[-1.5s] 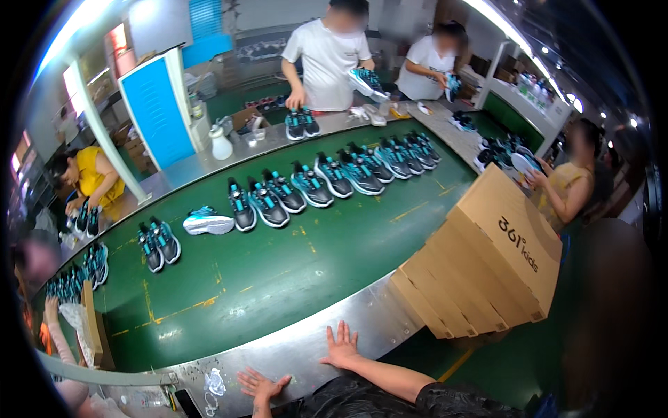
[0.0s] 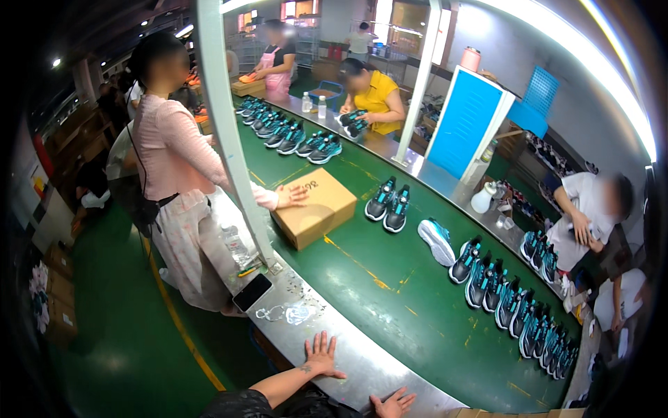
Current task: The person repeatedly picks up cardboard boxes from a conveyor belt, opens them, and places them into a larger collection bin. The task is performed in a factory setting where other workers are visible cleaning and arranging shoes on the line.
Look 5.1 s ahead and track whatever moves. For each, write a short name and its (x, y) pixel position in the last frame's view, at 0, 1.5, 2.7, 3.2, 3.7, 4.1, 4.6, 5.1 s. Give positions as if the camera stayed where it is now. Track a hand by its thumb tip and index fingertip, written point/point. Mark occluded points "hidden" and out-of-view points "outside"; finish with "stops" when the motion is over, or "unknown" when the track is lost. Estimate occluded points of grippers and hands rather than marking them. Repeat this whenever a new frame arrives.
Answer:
brown 361° kids shoebox: (315, 207) (424, 270) hidden hidden hidden hidden hidden hidden
left hand: (345, 377)/(333, 338) (372, 253)/(386, 264) unknown
right hand: (372, 399)/(405, 392) (457, 292)/(465, 284) unknown

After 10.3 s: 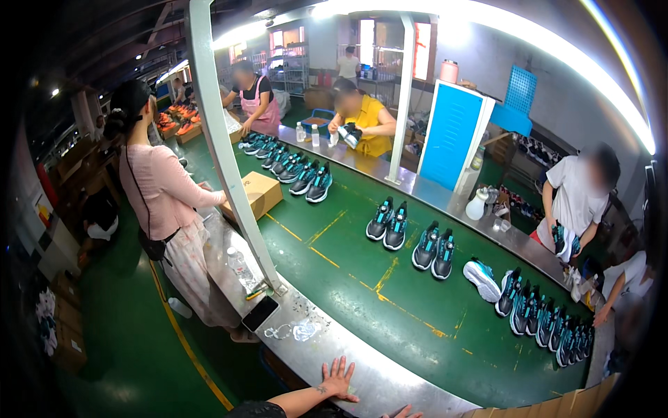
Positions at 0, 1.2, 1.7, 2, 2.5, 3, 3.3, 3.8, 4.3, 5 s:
brown 361° kids shoebox: (254, 196) (332, 248) (354, 259) (376, 245) (483, 312) hidden hidden hidden hidden hidden
right hand: (384, 416)/(408, 410) outside/(406, 411) (393, 317)/(399, 320) (420, 280)/(425, 275) (463, 382)/(509, 362) unknown

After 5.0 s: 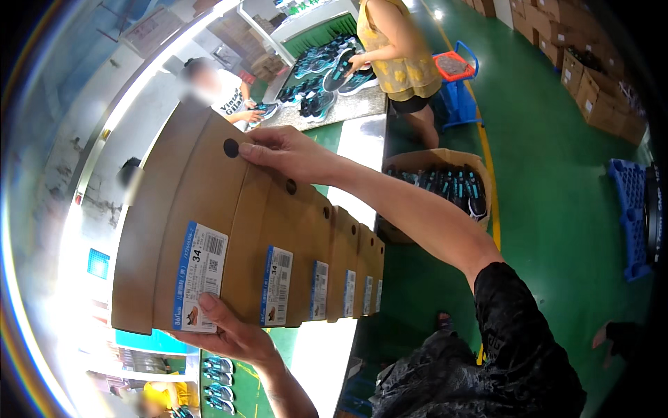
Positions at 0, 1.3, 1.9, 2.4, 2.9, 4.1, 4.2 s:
brown 361° kids shoebox: (179, 219) (165, 213) (164, 212) (163, 218) (163, 146) stops
left hand: (198, 300)/(154, 304) (195, 291)/(154, 297) (191, 288)/(154, 296) (191, 295)/(163, 298) (363, 366)/(341, 355) (289, 396)/(273, 411) (280, 401)/(263, 415)
right hand: (244, 151)/(236, 150) (315, 204)/(301, 190) (346, 219)/(341, 213) (378, 278)/(395, 271) (410, 338)/(417, 339) (339, 339)/(338, 322) (340, 340)/(340, 323)

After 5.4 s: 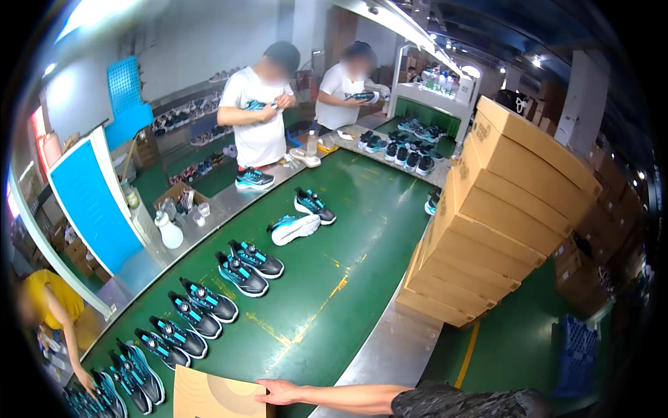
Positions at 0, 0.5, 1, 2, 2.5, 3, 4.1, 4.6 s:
brown 361° kids shoebox: (221, 400) (360, 361) (403, 340) (419, 326) (429, 329) (433, 326) hidden hidden
left hand: outside (345, 404)/(326, 392) (383, 375)/(375, 371) (397, 353)/(391, 350) (409, 357)/(395, 354) (412, 347)/(404, 347) (373, 417)/outside outside
right hand: (255, 395)/(254, 381) (414, 354)/(408, 341) (442, 338)/(448, 330) (438, 321)/(451, 318) (449, 324)/(455, 313) (451, 319)/(455, 308) (371, 407)/(355, 384) (371, 409)/(352, 385)

